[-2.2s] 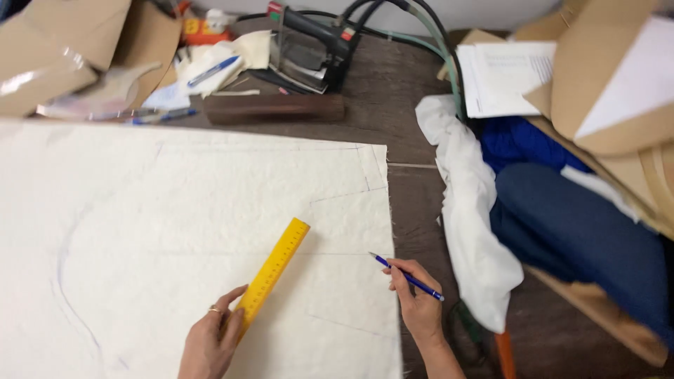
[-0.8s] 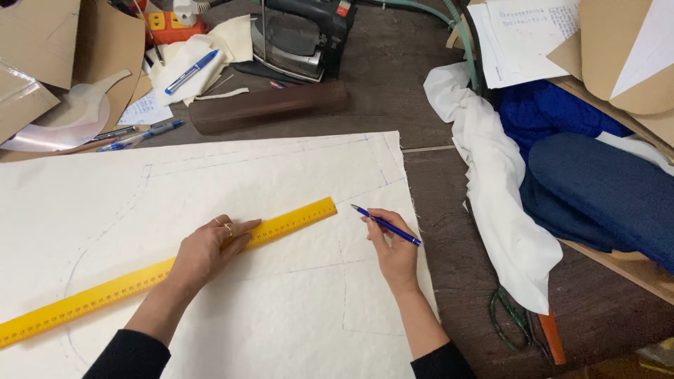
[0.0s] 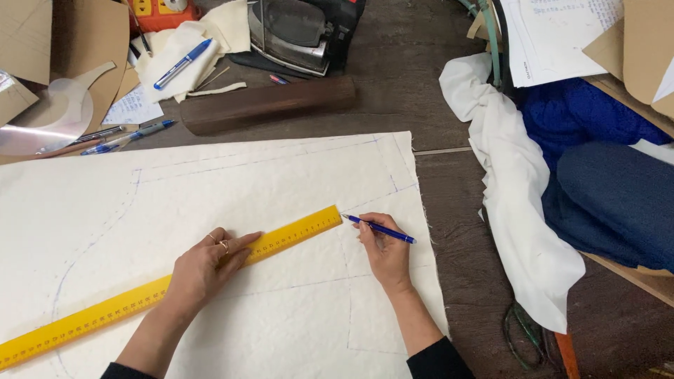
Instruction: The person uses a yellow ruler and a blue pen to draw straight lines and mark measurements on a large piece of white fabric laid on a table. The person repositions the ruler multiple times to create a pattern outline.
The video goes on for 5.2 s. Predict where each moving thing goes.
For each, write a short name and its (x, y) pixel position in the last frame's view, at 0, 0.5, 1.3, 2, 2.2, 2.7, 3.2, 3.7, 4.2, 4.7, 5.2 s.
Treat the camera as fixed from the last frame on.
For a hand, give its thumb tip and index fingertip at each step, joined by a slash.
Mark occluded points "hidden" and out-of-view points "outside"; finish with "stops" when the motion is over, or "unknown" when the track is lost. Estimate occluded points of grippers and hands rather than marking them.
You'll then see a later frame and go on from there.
yellow ruler: (158, 290) (160, 290) (163, 293) (162, 294) (162, 294) (163, 292) (163, 293) (163, 293) (163, 303) stops
dark blue pen with silver tip: (379, 228) (378, 227) (379, 228) (379, 229) (383, 230) (382, 229) (382, 231) (385, 233) (386, 234) (388, 244) (387, 244)
left hand: (244, 253)/(257, 236) (244, 254)/(257, 236) (248, 257)/(260, 237) (247, 256)/(260, 237) (248, 256)/(260, 237) (249, 256)/(261, 239) (249, 255)/(261, 239) (249, 255)/(261, 239) (251, 269)/(263, 249) stops
right hand: (361, 223)/(360, 217) (361, 223)/(360, 217) (362, 224)/(357, 219) (362, 224)/(357, 219) (366, 224)/(363, 221) (365, 224)/(361, 223) (366, 225)/(363, 225) (368, 227)/(365, 226) (370, 226)/(365, 225) (373, 238)/(369, 235) (373, 239)/(367, 236)

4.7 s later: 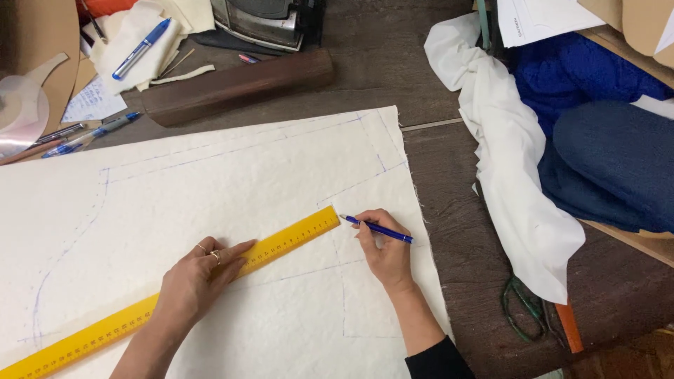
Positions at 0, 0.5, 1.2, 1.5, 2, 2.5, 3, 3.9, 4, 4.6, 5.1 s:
dark blue pen with silver tip: (377, 228) (377, 229) (384, 243) (382, 242) (386, 245) (389, 260) (388, 259) (394, 273) (394, 272) (394, 274) (398, 290)
left hand: (238, 264)/(251, 244) (239, 263)/(251, 244) (241, 273)/(256, 254) (241, 274)/(256, 255) (239, 274)/(255, 255) (241, 280)/(257, 263) (243, 280)/(257, 262) (243, 285)/(259, 267) (243, 285)/(259, 267) (244, 284)/(259, 267) (245, 293)/(263, 274)
right hand: (362, 224)/(357, 220) (361, 225)/(356, 222) (368, 238)/(363, 235) (367, 237)/(362, 235) (371, 241)/(366, 241) (373, 253)/(368, 251) (372, 252)/(366, 249) (378, 264)/(373, 264) (377, 264)/(372, 263) (378, 266)/(372, 267) (382, 281)/(377, 281)

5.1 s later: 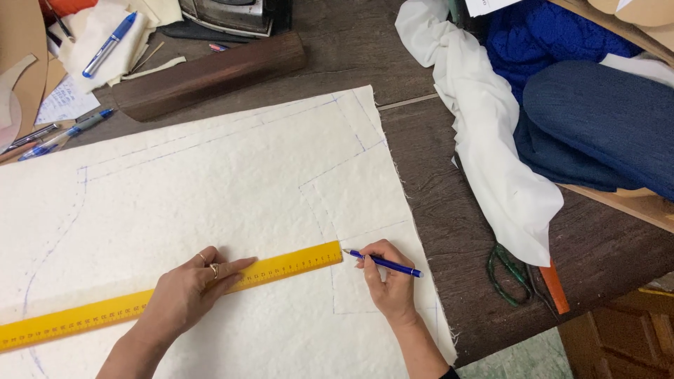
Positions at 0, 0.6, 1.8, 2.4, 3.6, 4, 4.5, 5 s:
yellow ruler: (142, 303) (142, 302) (142, 307) (138, 313) (140, 312) (140, 318) stops
dark blue pen with silver tip: (383, 262) (382, 264) (383, 287) (388, 305) (387, 306) (390, 319) stops
left hand: (234, 279)/(251, 260) (234, 277)/(251, 261) (237, 286)/(253, 269) (234, 294)/(252, 276) (238, 294)/(256, 278) (236, 302)/(254, 285) stops
right hand: (367, 255)/(362, 256) (366, 258)/(362, 259) (367, 280)/(362, 277) (371, 297)/(366, 297) (371, 298)/(366, 296) (373, 311)/(368, 311) stops

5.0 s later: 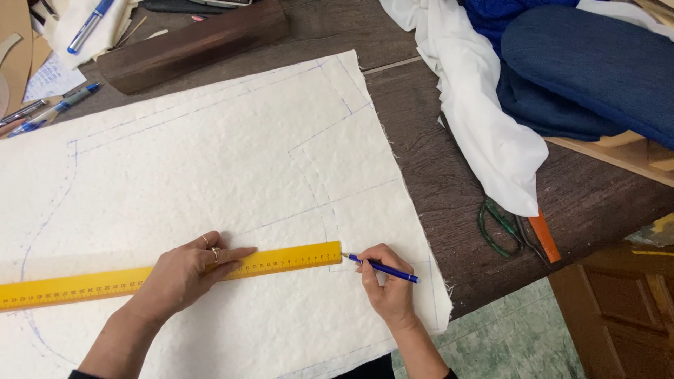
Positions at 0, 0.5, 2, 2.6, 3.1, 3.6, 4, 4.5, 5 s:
yellow ruler: (140, 279) (139, 281) (265, 318) (321, 362) (339, 371) (324, 366) (347, 377) (363, 373) (350, 371)
dark blue pen with silver tip: (381, 267) (385, 273) (414, 247) (435, 231) (425, 223) (452, 235) (450, 232) (437, 214) (415, 216)
left hand: (234, 263)/(252, 250) (234, 269)/(251, 253) (253, 344)/(242, 324) outside/(304, 365) outside/(331, 373) outside/(317, 370) outside/(326, 365) outside/(345, 371) outside/(332, 366)
right hand: (365, 260)/(360, 259) (368, 265)/(363, 268) (399, 245)/(383, 235) (418, 239)/(398, 232) (408, 233)/(390, 235) (430, 241)/(415, 240) (429, 242)/(414, 243) (416, 227)/(404, 229) (399, 228)/(388, 230)

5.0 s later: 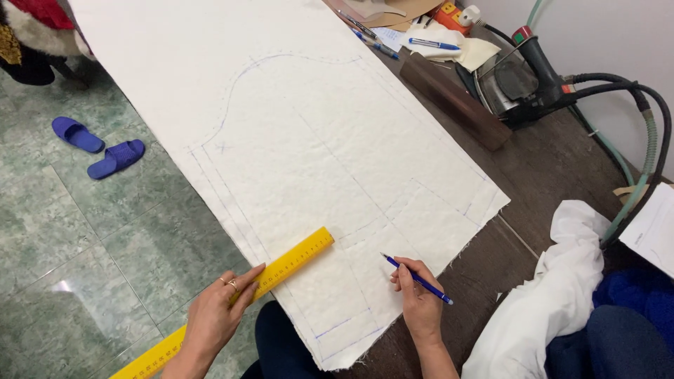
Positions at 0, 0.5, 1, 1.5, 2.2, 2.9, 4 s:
yellow ruler: (261, 282) (268, 280) (276, 274) (278, 274) (280, 274) stops
dark blue pen with silver tip: (417, 278) (420, 272) (416, 266) (389, 251) stops
left hand: (251, 287)/(261, 266) (260, 283)/(270, 263) (271, 276)/(281, 260) (266, 279)/(278, 261) (268, 280)/(278, 264) (268, 282)/(277, 263) (271, 285)/(282, 267)
right hand: (401, 268)/(395, 262) (404, 263)/(402, 258) (397, 258)/(399, 252) (373, 247)/(370, 243) (371, 249)/(366, 247) stops

